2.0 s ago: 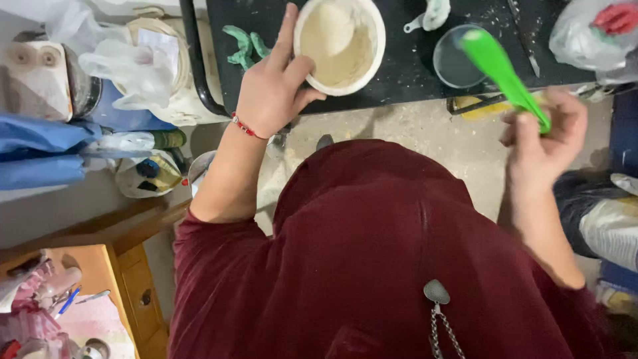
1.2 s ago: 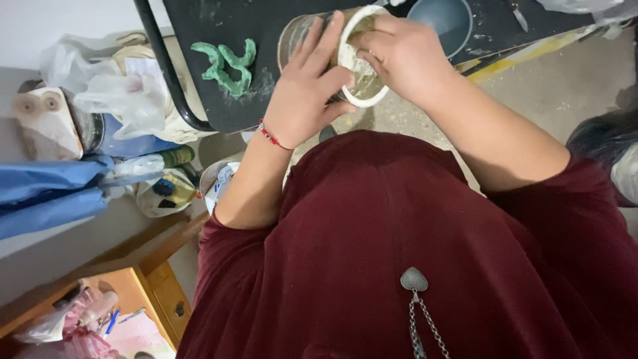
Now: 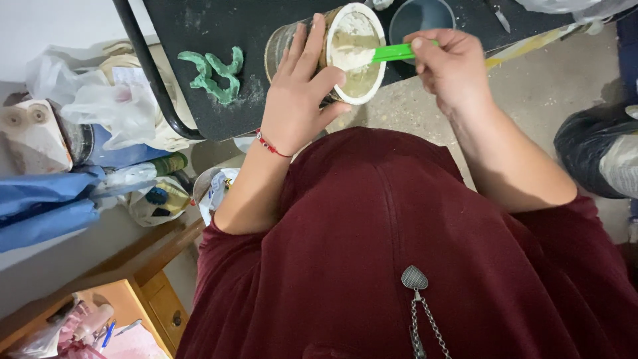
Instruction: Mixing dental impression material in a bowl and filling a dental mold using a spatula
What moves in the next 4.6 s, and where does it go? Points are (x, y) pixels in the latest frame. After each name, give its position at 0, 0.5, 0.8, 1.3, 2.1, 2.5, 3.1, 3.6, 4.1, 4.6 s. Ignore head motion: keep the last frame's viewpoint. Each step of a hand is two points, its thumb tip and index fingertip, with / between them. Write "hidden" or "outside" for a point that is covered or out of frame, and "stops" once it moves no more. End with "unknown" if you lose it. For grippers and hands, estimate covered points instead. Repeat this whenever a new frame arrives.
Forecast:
white-rimmed powder jar: (329, 55) (333, 54) (330, 57) (327, 67) (330, 61) (333, 56) (329, 60) (328, 68) (329, 64) (332, 51)
green spatula: (387, 54) (453, 33) (460, 38) (349, 55) (371, 72) (449, 27) (439, 39) (350, 84) (365, 76) (454, 26)
left hand: (357, 102)/(333, 85) (342, 101)/(324, 81) (343, 99)/(323, 85) (351, 113)/(334, 101) (363, 108)/(338, 94) (355, 100)/(330, 85) (348, 107)/(327, 92) (356, 114)/(336, 106) (357, 110)/(335, 100) (348, 98)/(328, 81)
right hand: (413, 42)/(407, 42) (476, 40)/(478, 28) (474, 53)/(476, 40) (355, 69)/(348, 61) (391, 58)/(384, 57) (494, 16)/(490, 17) (471, 56)/(467, 42) (358, 85)/(351, 78) (385, 66)/(379, 64) (499, 17)/(491, 21)

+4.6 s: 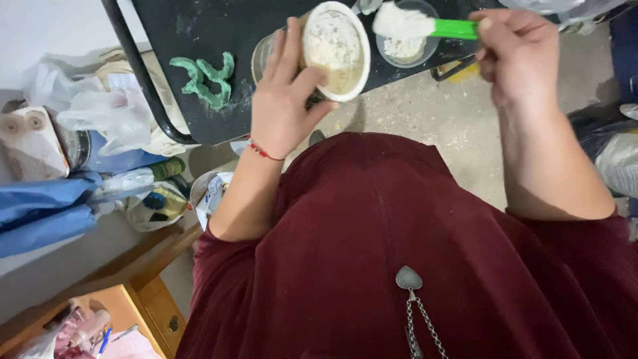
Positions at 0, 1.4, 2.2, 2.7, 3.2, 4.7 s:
white-rimmed powder jar: (319, 55) (314, 73) (316, 67) (313, 52) (315, 57) (313, 63)
green spatula: (439, 28) (332, 66) (355, 81) (451, 26) (432, 47) (359, 65)
left hand: (336, 100)/(316, 84) (350, 118)/(325, 107) (353, 112)/(326, 102) (331, 92)/(304, 78) (332, 101)/(308, 88) (346, 108)/(322, 96)
right hand: (482, 18)/(475, 23) (345, 71)/(335, 64) (382, 73)/(373, 72) (485, 21)/(483, 18) (453, 52)/(452, 41) (389, 50)/(381, 48)

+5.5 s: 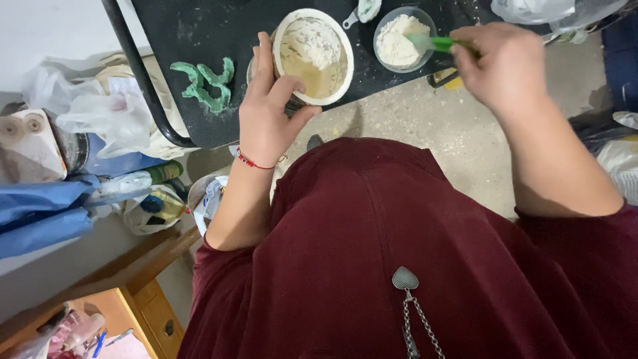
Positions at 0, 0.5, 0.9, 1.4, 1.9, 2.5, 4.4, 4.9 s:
white-rimmed powder jar: (307, 60) (214, 39) (172, 3) outside stops
green spatula: (439, 44) (379, 75) stops
grey translucent mixing bowl: (405, 40) (408, 48) (360, 54) (361, 60) (360, 65) (361, 57) stops
blue water bowl: hidden hidden hidden hidden hidden outside (412, 16) hidden
left hand: (321, 104)/(296, 92) (239, 82)/(204, 74) unknown
right hand: (455, 47)/(451, 37) (436, 43)/(432, 47) (392, 45)/(384, 49) outside outside (426, 24)/(449, 3) (419, 53)/(438, 41) unknown

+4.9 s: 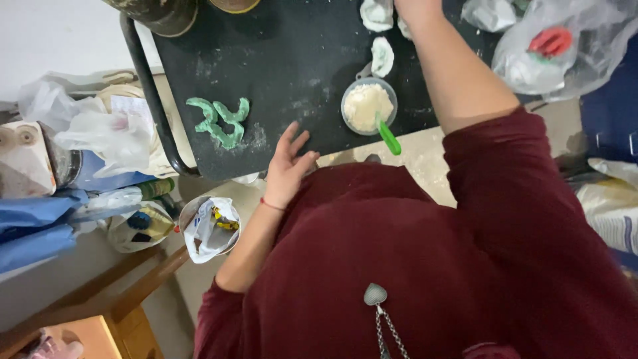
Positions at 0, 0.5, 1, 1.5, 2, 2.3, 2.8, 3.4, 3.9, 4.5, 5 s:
green spatula: (388, 136) (388, 136) (413, 117) (403, 129) (402, 111) (398, 100) (394, 99) (404, 94) (410, 99) (404, 114) (399, 116)
left hand: (312, 154)/(295, 125) (321, 149)/(306, 122) (370, 142)/(354, 78) (373, 139)/(363, 79) (373, 135)/(362, 78) (371, 134)/(364, 82) (372, 133)/(364, 81) (368, 122)/(368, 87) (370, 137)/(362, 79) stops

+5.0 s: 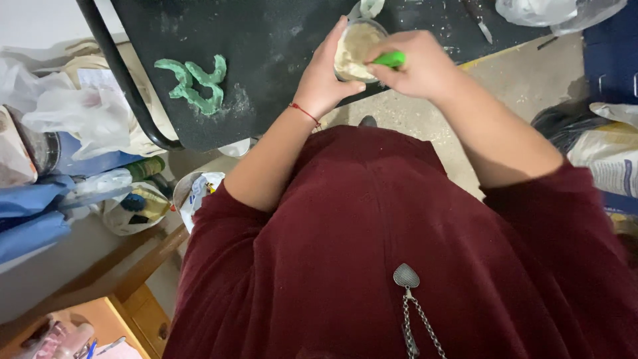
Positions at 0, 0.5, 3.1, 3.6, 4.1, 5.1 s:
green spatula: (387, 60) (398, 31) (394, 67) stops
blue water bowl: hidden hidden hidden (423, 9) (419, 21) (420, 18)
left hand: (361, 87)/(345, 18) (354, 83)/(350, 24) (307, 120)/(287, 87) (335, 103)/(329, 67) (337, 111)/(334, 73) (334, 112)/(328, 75)
right hand: (367, 66)/(367, 65) (379, 43)/(374, 35) unknown

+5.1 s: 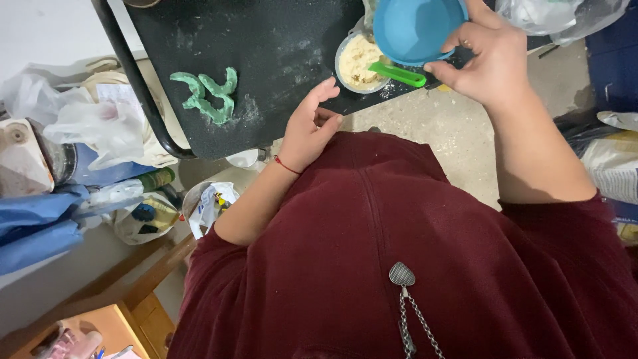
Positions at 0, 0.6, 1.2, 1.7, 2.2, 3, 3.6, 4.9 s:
green spatula: (397, 74) (397, 74) (397, 74) (397, 74) (397, 74) (397, 81) (390, 62) hidden
grey translucent mixing bowl: (363, 64) (363, 64) (363, 64) (363, 64) (363, 64) (369, 58) (367, 59) (349, 72)
blue water bowl: (420, 26) (420, 24) outside hidden hidden hidden hidden hidden
left hand: (339, 117)/(333, 81) (338, 117)/(332, 81) (335, 115)/(328, 80) (298, 131)/(282, 102) (337, 109)/(319, 60) (370, 98)/(353, 28) (369, 95)/(352, 28) (304, 52)/(348, 27)
right hand: (429, 65)/(449, 49) (432, 62)/(450, 52) (422, 14)/(443, 5) unknown

